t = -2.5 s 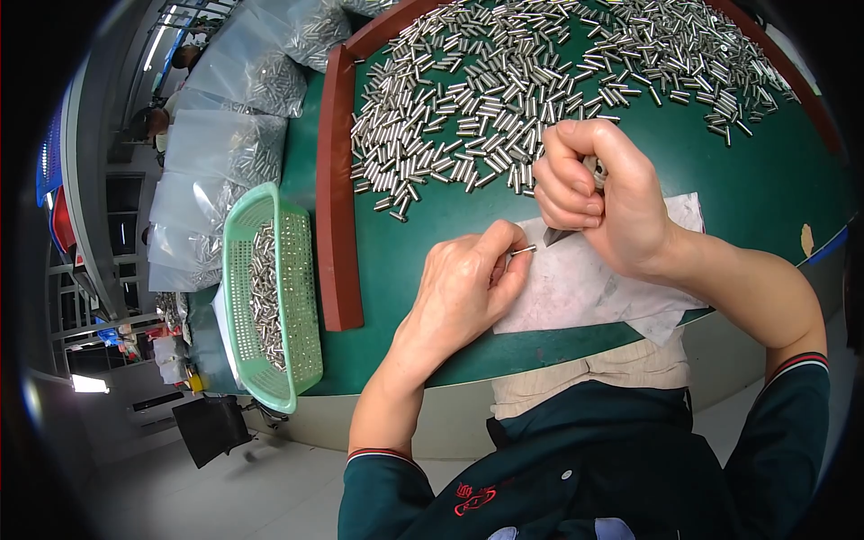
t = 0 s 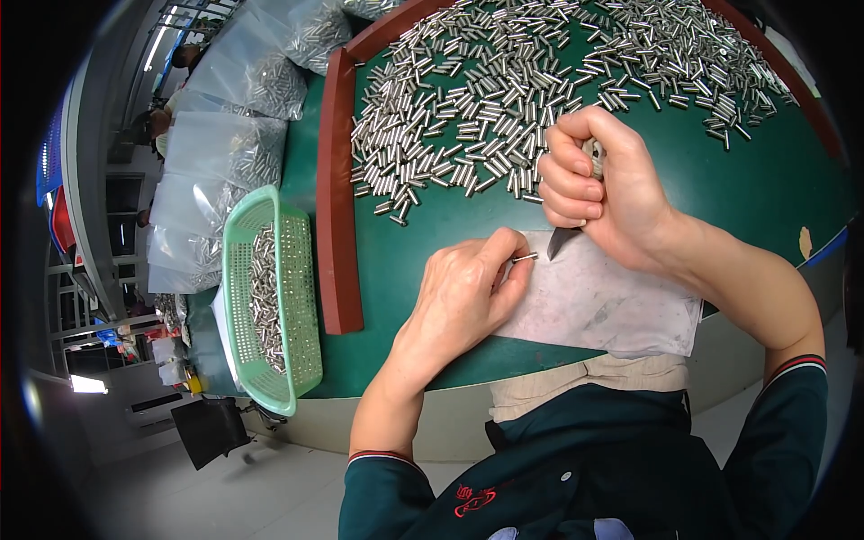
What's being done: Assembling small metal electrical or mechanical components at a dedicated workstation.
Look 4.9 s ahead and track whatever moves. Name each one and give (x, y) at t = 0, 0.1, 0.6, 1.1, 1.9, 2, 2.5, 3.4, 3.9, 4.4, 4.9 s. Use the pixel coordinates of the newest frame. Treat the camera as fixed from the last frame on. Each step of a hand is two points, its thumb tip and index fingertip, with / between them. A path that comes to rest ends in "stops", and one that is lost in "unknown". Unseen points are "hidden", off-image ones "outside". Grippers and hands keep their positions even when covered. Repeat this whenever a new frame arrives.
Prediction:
handful of small steel tubes: (524, 258) (523, 258) (524, 257) (524, 257) (491, 231) (490, 231) (478, 230) (472, 231) (487, 212) (468, 232) (445, 242)

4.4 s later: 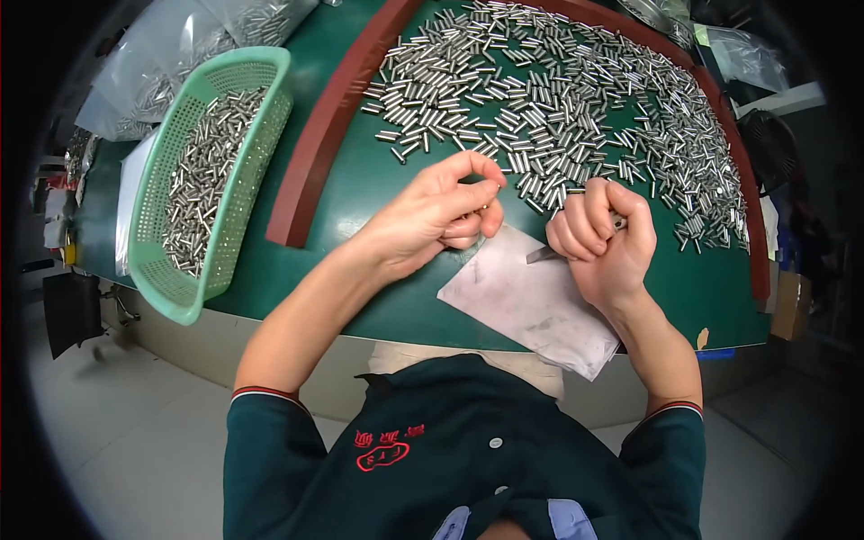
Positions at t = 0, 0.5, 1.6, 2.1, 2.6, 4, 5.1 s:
metal deburring knife: (564, 246) (578, 245) (598, 234) (591, 242) hidden (568, 250) hidden
handful of small steel tubes: (479, 212) (454, 210) (490, 221) (502, 253) (510, 256) (486, 225) hidden
left hand: (492, 186)/(494, 187) (475, 168)/(477, 191) (508, 223)/(510, 225) (499, 258)/(493, 252) (498, 259)/(495, 256) (495, 196)/(508, 216) (474, 271)/(486, 243)
right hand: (608, 183)/(607, 235) (626, 196)/(619, 245) (641, 186)/(633, 235) (632, 189)/(622, 241) unknown

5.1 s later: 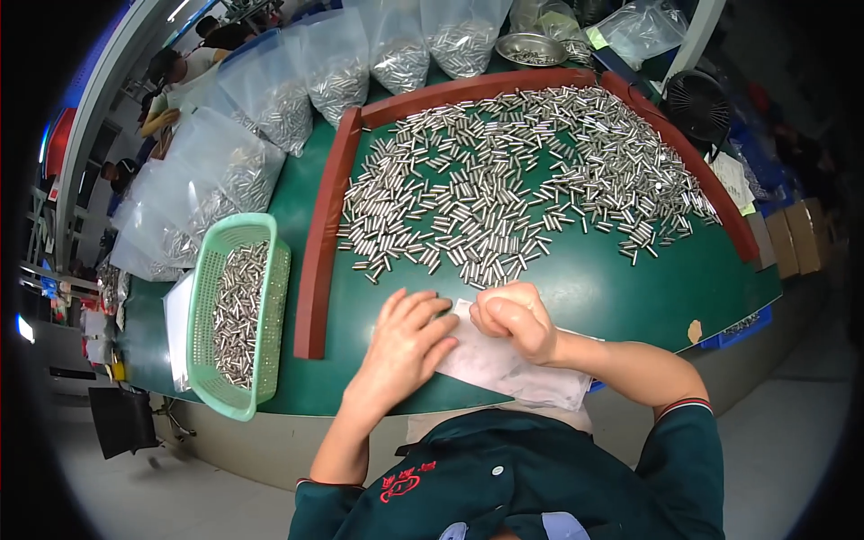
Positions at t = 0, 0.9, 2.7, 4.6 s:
metal deburring knife: hidden (546, 273) (496, 308) (494, 310)
left hand: (445, 341)/(448, 318) (438, 280)/(435, 274) (464, 333)/(464, 327) (408, 268)/(407, 261)
right hand: (489, 305)/(508, 331) (562, 225)/(566, 271) (513, 254)/(527, 296) (506, 261)/(522, 301)

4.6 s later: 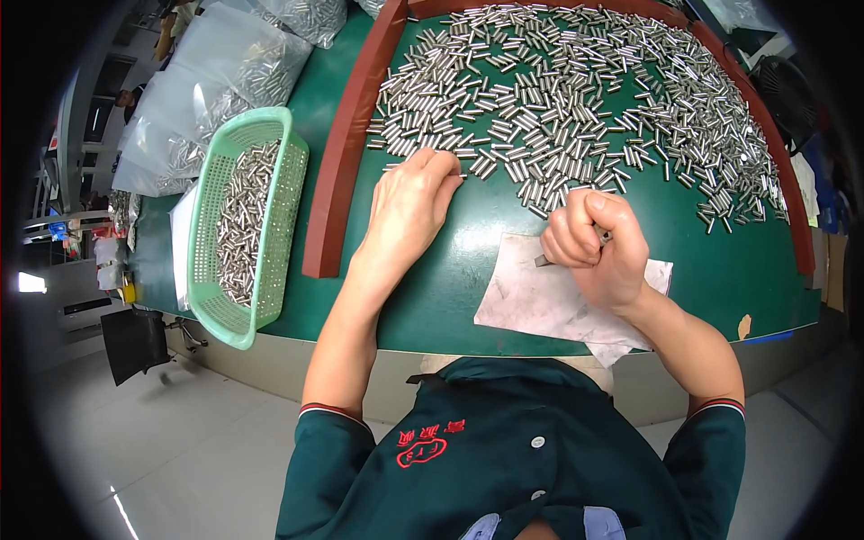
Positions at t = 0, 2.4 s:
small steel tube: (459, 175) (521, 264)
left hand: (451, 180)/(450, 172) (517, 273)/(511, 264)

